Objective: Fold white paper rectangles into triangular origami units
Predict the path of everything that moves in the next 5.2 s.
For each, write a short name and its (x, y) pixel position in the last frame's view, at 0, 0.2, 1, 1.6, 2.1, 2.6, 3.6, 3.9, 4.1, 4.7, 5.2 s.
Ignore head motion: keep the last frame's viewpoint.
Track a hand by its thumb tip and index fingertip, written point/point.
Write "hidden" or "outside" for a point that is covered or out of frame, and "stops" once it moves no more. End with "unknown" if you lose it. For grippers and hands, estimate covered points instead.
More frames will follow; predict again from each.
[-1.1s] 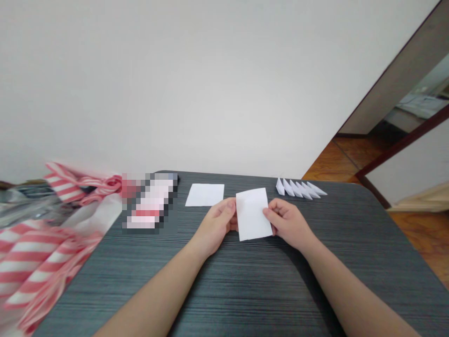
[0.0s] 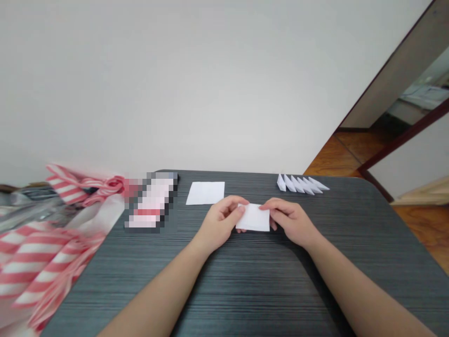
white paper sheet: (253, 218) (255, 215) (257, 213) (259, 221) (261, 227) (261, 230) (260, 224) (259, 223) (260, 221) (258, 217) (256, 212)
left hand: (246, 207)/(248, 206) (249, 212)/(249, 204) (249, 211)/(248, 221) (252, 217)/(249, 230) (254, 222)/(249, 236) (255, 224)/(248, 236) (253, 220)/(249, 231) (251, 217)/(247, 228) (251, 216)/(247, 226) (249, 213)/(244, 222) (248, 210)/(242, 217)
right hand: (269, 211)/(260, 214) (271, 205)/(260, 198) (263, 209)/(260, 205) (260, 215)/(256, 209) (257, 215)/(254, 219) (256, 216)/(253, 222) (260, 212)/(260, 222) (264, 211)/(265, 223) (265, 210)/(266, 222) (268, 207)/(269, 219) (271, 207)/(273, 218)

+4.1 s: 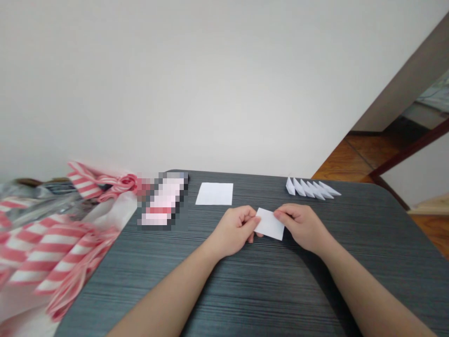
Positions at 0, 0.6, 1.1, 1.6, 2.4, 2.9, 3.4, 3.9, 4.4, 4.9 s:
white paper sheet: (270, 224) (268, 220) (266, 214) (271, 229) (265, 217) (265, 222) (264, 218) (266, 217) (266, 216) (267, 223)
left hand: (262, 219)/(257, 229) (260, 216)/(254, 224) (259, 212)/(252, 220) (262, 220)/(261, 231) (258, 214)/(255, 219) (254, 212)/(260, 215) (259, 215)/(259, 210) (262, 215)/(260, 216) (262, 215)/(260, 218) (264, 221)/(261, 234)
right hand: (275, 213)/(276, 225) (279, 211)/(279, 222) (281, 210)/(284, 221) (279, 213)/(281, 222) (272, 218)/(273, 221) (275, 216)/(268, 219) (273, 216)/(266, 210) (271, 217)/(267, 214) (271, 217)/(267, 213) (266, 220)/(263, 217)

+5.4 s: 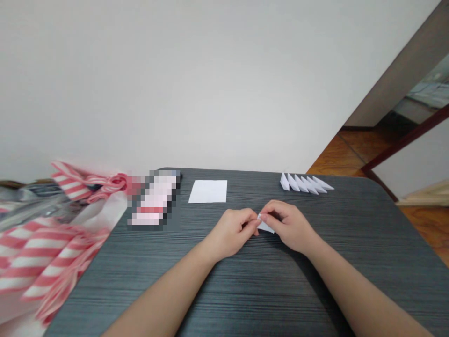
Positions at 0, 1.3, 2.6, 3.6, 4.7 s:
right hand: (262, 217)/(262, 221) (263, 214)/(263, 223) (269, 211)/(272, 222) (266, 216)/(270, 227) (268, 214)/(269, 222)

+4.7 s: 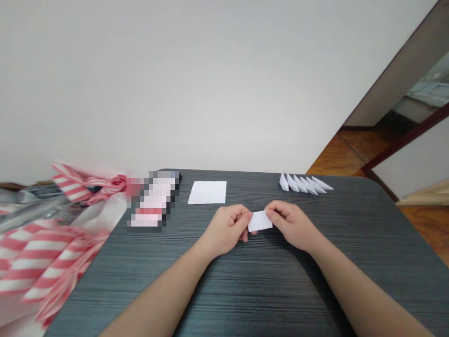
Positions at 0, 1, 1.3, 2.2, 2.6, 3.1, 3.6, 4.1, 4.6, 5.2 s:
left hand: (253, 214)/(253, 230) (255, 215)/(260, 223) (255, 215)/(261, 224) (257, 216)/(256, 234) (260, 223)/(260, 233) (257, 217)/(257, 231) stops
right hand: (267, 213)/(268, 222) (259, 232)/(260, 224) (260, 232)/(261, 226) (263, 222)/(262, 226) (265, 215)/(264, 219) (261, 221)/(262, 213) (262, 217)/(269, 226) (262, 220)/(263, 225) (262, 220)/(267, 228) (261, 222)/(263, 231)

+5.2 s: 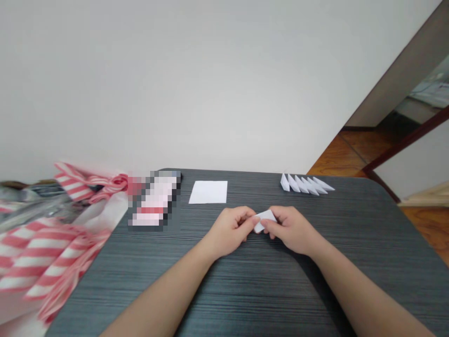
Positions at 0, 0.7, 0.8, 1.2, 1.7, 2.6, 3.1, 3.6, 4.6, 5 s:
left hand: (259, 219)/(257, 230) (255, 214)/(251, 230) (255, 215)/(250, 229) (259, 221)/(255, 235) (255, 216)/(252, 229) (255, 213)/(251, 230) (260, 225)/(255, 236) (260, 223)/(259, 229) (258, 218)/(255, 220) (258, 218)/(258, 220)
right hand: (262, 223)/(264, 231) (265, 218)/(270, 230) (264, 220)/(268, 230) (261, 222)/(266, 234) (265, 219)/(269, 231) (266, 216)/(270, 225) (265, 214)/(266, 219) (267, 214)/(264, 215) (263, 222)/(260, 217) (264, 218)/(265, 221)

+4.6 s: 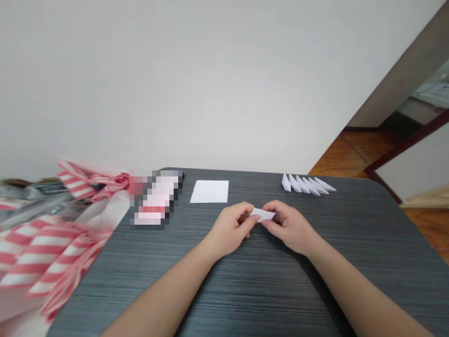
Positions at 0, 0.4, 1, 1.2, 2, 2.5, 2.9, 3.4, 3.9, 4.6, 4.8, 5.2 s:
left hand: (259, 218)/(256, 220) (260, 218)/(259, 220) (258, 217)/(258, 221) (258, 216)/(258, 220) (263, 227)/(261, 217) (258, 217)/(257, 219) (257, 216)/(253, 207) (261, 223)/(259, 215) (258, 218)/(257, 222) (260, 219)/(258, 222) (258, 214)/(257, 228) (257, 215)/(258, 226)
right hand: (264, 222)/(261, 217) (265, 218)/(266, 221) (266, 215)/(269, 227) (266, 217)/(261, 223) (266, 216)/(265, 217) (265, 218)/(263, 209) (265, 217)/(264, 222) (265, 215)/(264, 223) stops

